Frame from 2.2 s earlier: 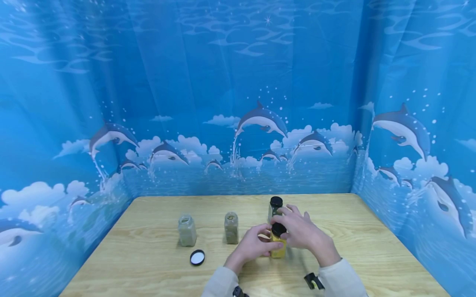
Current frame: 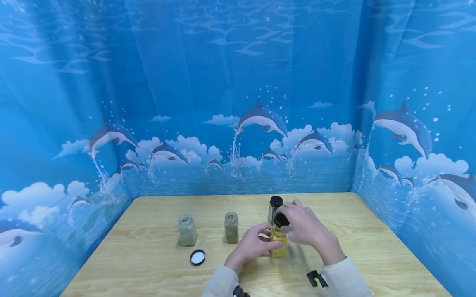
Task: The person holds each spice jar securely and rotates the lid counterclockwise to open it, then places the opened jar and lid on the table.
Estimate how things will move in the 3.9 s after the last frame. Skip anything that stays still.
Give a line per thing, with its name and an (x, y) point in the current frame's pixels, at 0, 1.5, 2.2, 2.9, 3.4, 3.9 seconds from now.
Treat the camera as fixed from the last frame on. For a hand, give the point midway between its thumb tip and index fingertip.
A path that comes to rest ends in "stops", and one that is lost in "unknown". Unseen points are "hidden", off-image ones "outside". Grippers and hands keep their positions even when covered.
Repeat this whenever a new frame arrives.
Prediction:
glass jar of yellow spice: (279, 243) (303, 241) (316, 232) (319, 230) (323, 231) (325, 230)
black lid of yellow spice jar: (282, 220) (335, 225) (336, 233) (336, 235) (338, 234) (341, 235)
left hand: (281, 240) (304, 238) (315, 232) (317, 230) (321, 230) (325, 230)
right hand: (279, 224) (333, 226) (335, 233) (336, 237) (336, 237) (340, 237)

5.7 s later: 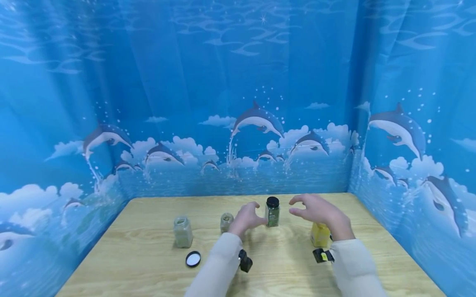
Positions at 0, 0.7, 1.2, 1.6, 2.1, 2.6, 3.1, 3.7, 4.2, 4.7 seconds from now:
green spice jar with black lid: (272, 212) (272, 212) (273, 218) (272, 222) (271, 228) (272, 235) (272, 241) stops
left hand: (264, 213) (272, 209) (271, 217) (272, 218) (272, 224) (271, 232) (270, 240) stops
right hand: (288, 210) (284, 209) (285, 213) (284, 215) (283, 218) (280, 220) (276, 224) (270, 224) (269, 228) (268, 234)

